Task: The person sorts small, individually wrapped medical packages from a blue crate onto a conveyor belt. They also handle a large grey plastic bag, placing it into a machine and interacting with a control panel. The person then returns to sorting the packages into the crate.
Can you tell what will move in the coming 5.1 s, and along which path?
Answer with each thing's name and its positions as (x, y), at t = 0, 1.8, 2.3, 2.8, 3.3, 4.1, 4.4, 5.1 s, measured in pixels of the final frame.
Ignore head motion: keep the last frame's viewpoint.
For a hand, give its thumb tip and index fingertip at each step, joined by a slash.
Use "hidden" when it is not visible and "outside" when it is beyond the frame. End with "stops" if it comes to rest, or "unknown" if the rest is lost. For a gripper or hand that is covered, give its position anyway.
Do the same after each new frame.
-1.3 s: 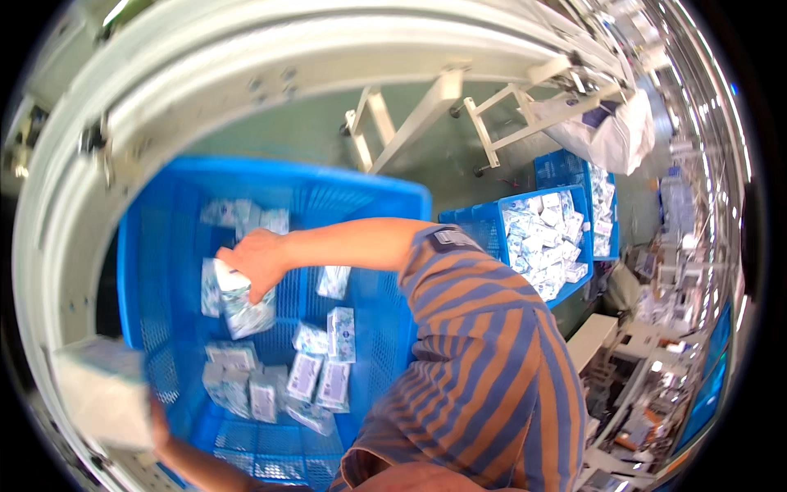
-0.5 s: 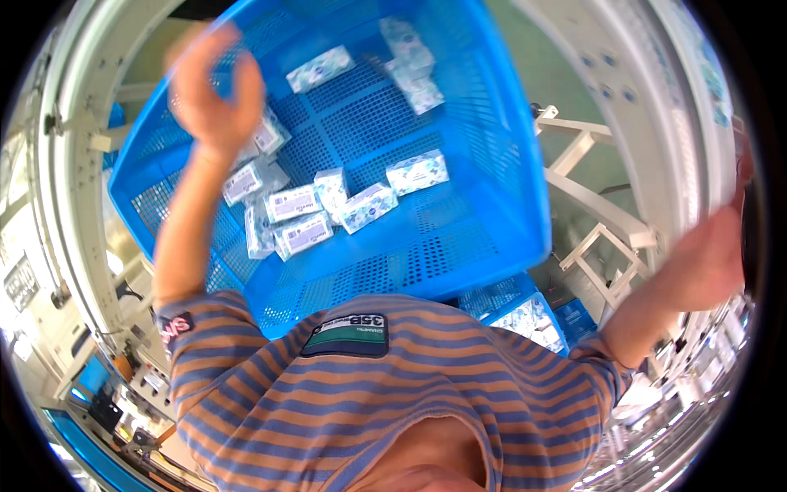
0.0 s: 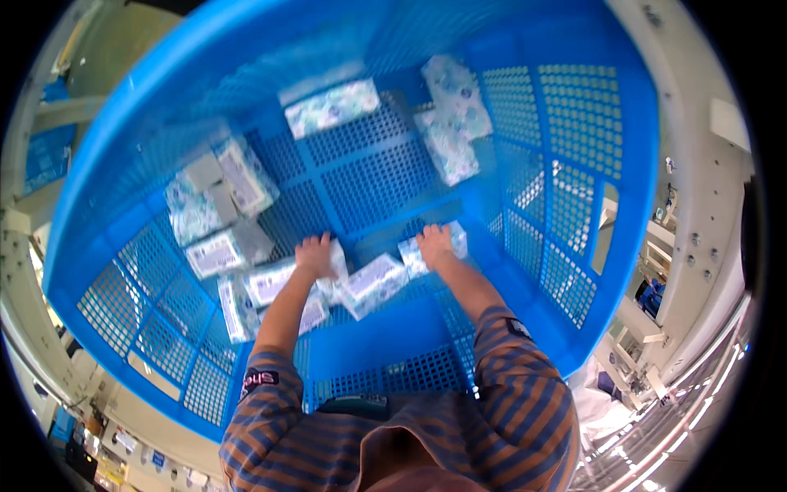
floral tissue pack: (332, 108) (337, 109) (356, 150) hidden hidden hidden hidden hidden
floral tissue pack: (199, 207) (187, 216) (231, 195) (163, 315) hidden hidden hidden hidden
floral tissue pack: (246, 175) (246, 175) (246, 175) (246, 175) (246, 175) (350, 211) (25, 180) hidden
floral tissue pack: (456, 96) (456, 96) (456, 96) (456, 96) (450, 95) (441, 93) (447, 173) hidden
left hand: (335, 278)/(328, 236) (197, 228)/(183, 197) (249, 204)/(225, 172) (271, 306)/(240, 235) (637, 340)/(686, 237) (364, 234)/(322, 199) unknown
right hand: (428, 253)/(423, 236) (345, 142)/(329, 107) (357, 159)/(358, 132) unknown

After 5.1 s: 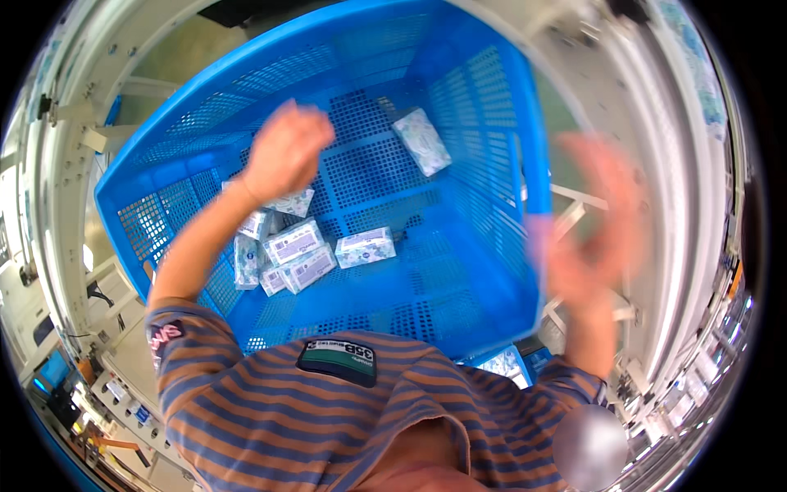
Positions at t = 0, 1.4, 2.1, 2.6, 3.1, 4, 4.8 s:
floral tissue pack: (255, 224) (255, 224) (267, 202) hidden hidden hidden hidden
floral tissue pack: (293, 242) (293, 242) (293, 242) (293, 242) (293, 242) (320, 220) hidden
floral tissue pack: (290, 202) (290, 202) (290, 202) (290, 202) (290, 202) (258, 194) hidden
right hand: (536, 194)/(579, 122) (542, 154)/(564, 79) (377, 256)/(375, 236) unknown

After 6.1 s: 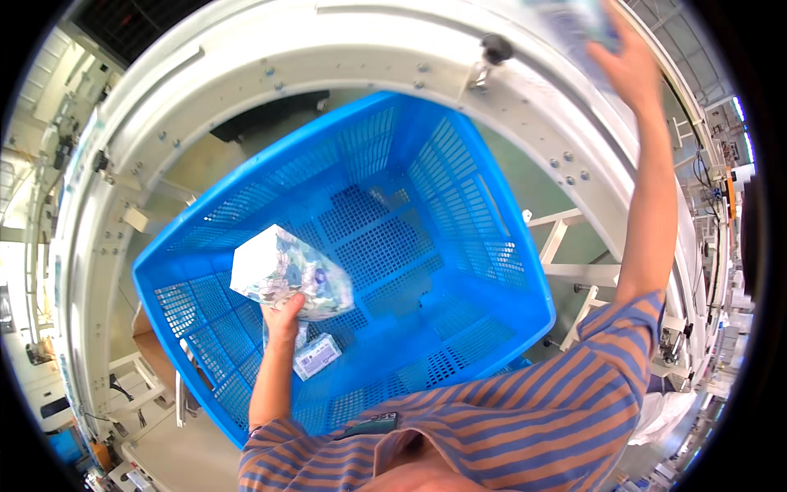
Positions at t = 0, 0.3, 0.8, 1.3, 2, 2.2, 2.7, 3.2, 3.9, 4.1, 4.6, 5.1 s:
floral tissue pack: (578, 31) (553, 29) hidden hidden hidden hidden hidden hidden hidden hidden hidden hidden
floral tissue pack: (290, 273) (387, 234) (538, 44) hidden hidden hidden hidden hidden hidden hidden hidden hidden
floral tissue pack: (276, 350) (276, 350) (264, 342) (268, 299) outside (537, 18) outside hidden hidden hidden hidden hidden
floral tissue pack: (295, 339) (295, 339) (295, 339) (287, 322) (275, 292) (270, 267) (470, 160) (352, 71) (203, 6) (203, 6) hidden hidden
floral tissue pack: (316, 357) (316, 357) (316, 357) (316, 357) (316, 357) (316, 357) (316, 357) (317, 356) (475, 283) (669, 65) (589, 60) (531, 19)
left hand: (302, 299)/(281, 266) (391, 288)/(373, 234) (298, 344)/(266, 331) (285, 320)/(263, 308) (287, 297)/(248, 281) (266, 289)/(223, 246) (387, 266)/(350, 221) (325, 358)/(320, 339) (451, 320)/(420, 262) (358, 324)/(305, 308) (241, 398)/(209, 406) (240, 400)/(208, 404)
right hand: (590, 44)/(597, 14) (515, 206)/(515, 92) (559, 43)/(555, 12) (311, 310)/(308, 280) (562, 1)/outside (560, 21)/outside (514, 203)/(496, 140) (518, 15)/outside (479, 312)/(480, 220) (632, 99)/(659, 61) (576, 65)/(573, 37) (549, 40)/(559, 12)

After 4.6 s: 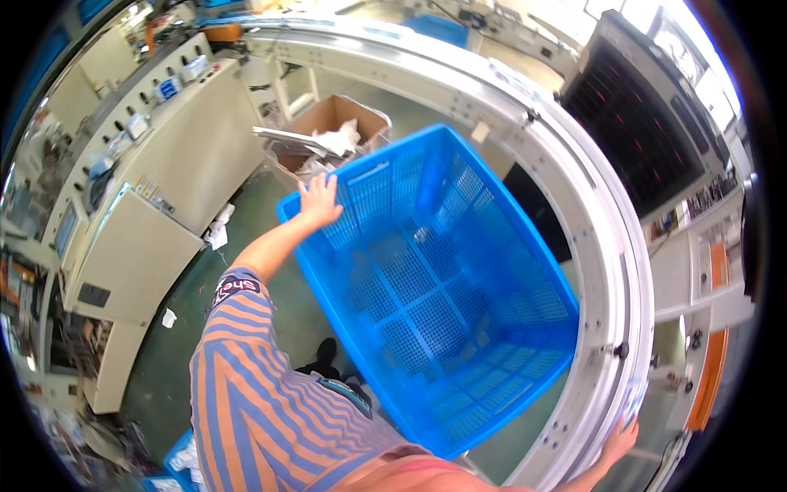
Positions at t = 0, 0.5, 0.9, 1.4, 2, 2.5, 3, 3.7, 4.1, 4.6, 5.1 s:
blue plastic crate: (424, 293) (424, 293) (413, 286) (392, 293) (202, 294) (118, 393) (134, 456) (126, 471) outside outside outside
floral tissue pack: (632, 406) (642, 355) hidden hidden hidden hidden hidden hidden hidden hidden hidden
left hand: (332, 209)/(323, 178) (322, 207)/(318, 176) (310, 198)/(306, 192) (259, 249)/(254, 248) (126, 393)/(126, 396) outside outside unknown
right hand: (622, 414)/(640, 405) (634, 385)/(653, 383) (508, 393)/(523, 398) (446, 306)/(446, 314) (347, 189)/(349, 196) (105, 243)/(108, 244) (71, 334)/(72, 333) (59, 385)/(60, 384) (66, 428)/(66, 427) (103, 488)/(104, 488) outside

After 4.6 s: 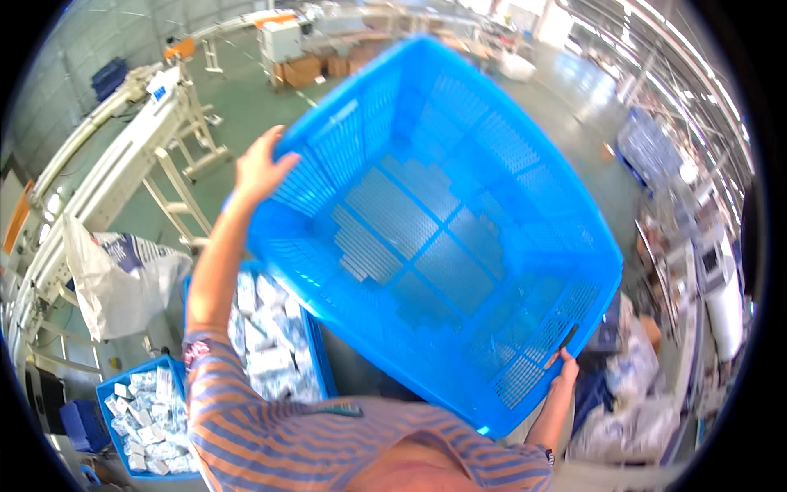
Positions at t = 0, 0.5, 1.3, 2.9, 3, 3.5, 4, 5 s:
blue plastic crate: (437, 240) (382, 183) (382, 183) (382, 183) (382, 183) (382, 183) (382, 183) hidden
blue plastic crate with taped rim: (264, 338) (252, 371) (251, 383) (181, 442) (164, 445) (164, 452) (158, 465) (161, 464)
left hand: (300, 167)/(283, 142) (299, 458)/(281, 466) (299, 474)/(296, 480) (163, 485)/(153, 486) (140, 467)/(129, 468) (132, 460)/(134, 459) outside outside
right hand: (562, 351)/(559, 353) (384, 281)/(383, 281) (248, 285)/(257, 277) (215, 425)/(224, 420) (220, 424)/(226, 424) (202, 440)/(203, 443) (156, 401)/(159, 402) (125, 390)/(129, 390)

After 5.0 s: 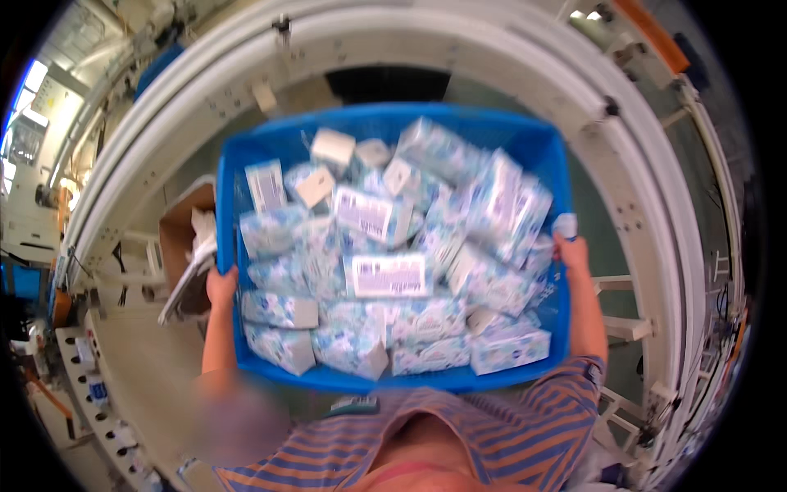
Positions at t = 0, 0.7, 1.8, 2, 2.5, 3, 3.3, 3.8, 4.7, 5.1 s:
floral tissue pack: (440, 150) (440, 150) (496, 121) (624, 159) (655, 132) hidden hidden hidden hidden hidden
floral tissue pack: (494, 197) (494, 197) (494, 197) (494, 197) (598, 158) (698, 174) (669, 134) hidden hidden hidden
floral tissue pack: hidden hidden (537, 168) (537, 168) (537, 168) (407, 201) (409, 199) (606, 139) hidden hidden
floral tissue pack: hidden hidden hidden hidden hidden (529, 178) (529, 178) (529, 178) (707, 188) (689, 162)
floral tissue pack: (526, 219) (526, 219) (526, 219) (526, 219) (526, 219) (526, 219) (526, 219) (526, 219) (523, 192) (608, 164)
left hand: (230, 273)/(225, 276) (310, 188)/(317, 155) (449, 158)/(450, 128) (549, 213)/(530, 150) (580, 202)/(546, 130) (392, 212)/(368, 164) (394, 215)/(373, 174) (525, 155)/(480, 100) (525, 222)/(500, 184) (594, 187)/(562, 111)
right hand: (554, 235)/(555, 246) (551, 246)/(576, 218) (616, 229)/(626, 171) (650, 194)/(657, 143) (669, 150)/(679, 128) (692, 170)/(704, 144) (610, 188)/(614, 139) (578, 171)/(605, 145) (707, 195)/(720, 171) (673, 178)/(691, 142)

